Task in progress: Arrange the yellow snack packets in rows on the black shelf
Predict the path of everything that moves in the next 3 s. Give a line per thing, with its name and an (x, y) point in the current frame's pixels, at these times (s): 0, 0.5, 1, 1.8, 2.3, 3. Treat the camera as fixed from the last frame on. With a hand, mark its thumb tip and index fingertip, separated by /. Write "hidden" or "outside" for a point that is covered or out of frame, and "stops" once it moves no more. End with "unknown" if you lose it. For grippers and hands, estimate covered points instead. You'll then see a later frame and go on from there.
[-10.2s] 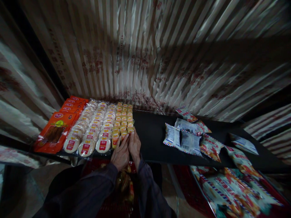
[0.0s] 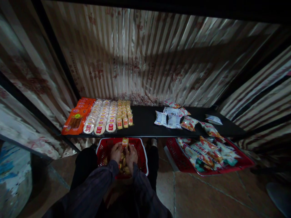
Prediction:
yellow snack packet with red label: (125, 143) (132, 128) (133, 124) (131, 120) stops
left hand: (124, 145)/(123, 144) (129, 134)/(129, 131) (129, 130)/(131, 126) (130, 131)/(133, 125) stops
right hand: (127, 147)/(126, 144) (133, 133)/(133, 130) (134, 127)/(134, 125) (134, 126)/(133, 124) (137, 116)/(136, 116) (135, 115)/(134, 114)

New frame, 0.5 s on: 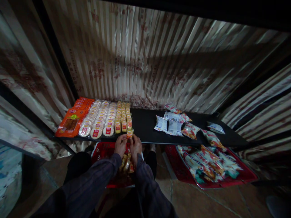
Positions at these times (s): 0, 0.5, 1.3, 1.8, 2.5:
yellow snack packet with red label: (130, 133) (131, 128) (130, 124) stops
left hand: (126, 139)/(127, 136) (128, 134)/(130, 131) stops
right hand: (132, 138)/(131, 134) (133, 131)/(133, 129) (132, 130)/(132, 127) (136, 120)/(135, 119) (134, 119)/(133, 117)

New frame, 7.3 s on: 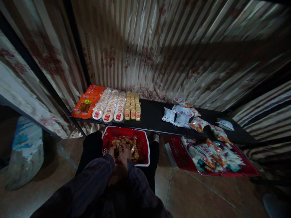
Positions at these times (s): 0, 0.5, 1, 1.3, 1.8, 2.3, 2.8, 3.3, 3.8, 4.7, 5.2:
yellow snack packet with red label: hidden (119, 143) (122, 140) (123, 135) (128, 128) (132, 122) (135, 118) (134, 117) (134, 117) (134, 113) (134, 112)
right hand: (120, 147)/(118, 144) (119, 146)/(119, 142) (124, 144)/(123, 141) (126, 140)/(125, 138) (130, 134)/(130, 131) (133, 127)/(134, 123) (136, 123)/(136, 120) (136, 122)/(136, 120) (137, 122)/(137, 120) (143, 107)/(142, 106) (143, 107)/(143, 106)

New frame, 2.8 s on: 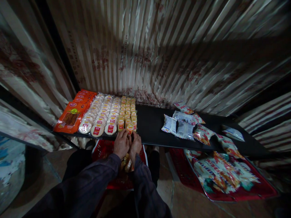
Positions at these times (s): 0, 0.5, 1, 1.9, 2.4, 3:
yellow snack packet with red label: (130, 129) (129, 128) (129, 128) (129, 123) stops
left hand: (126, 139)/(130, 132) (126, 139)/(130, 131) (125, 139)/(130, 132) (132, 134)/(133, 124) stops
right hand: (131, 136)/(131, 131) (130, 134)/(131, 130) (132, 134)/(132, 131) (139, 116)/(139, 113) (139, 116)/(139, 114) (139, 110)/(136, 108)

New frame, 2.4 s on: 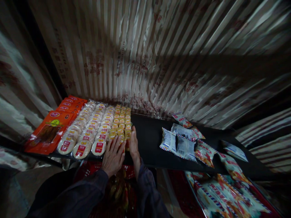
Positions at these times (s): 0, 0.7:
right hand: (134, 131)/(134, 126) (134, 123)/(130, 119)

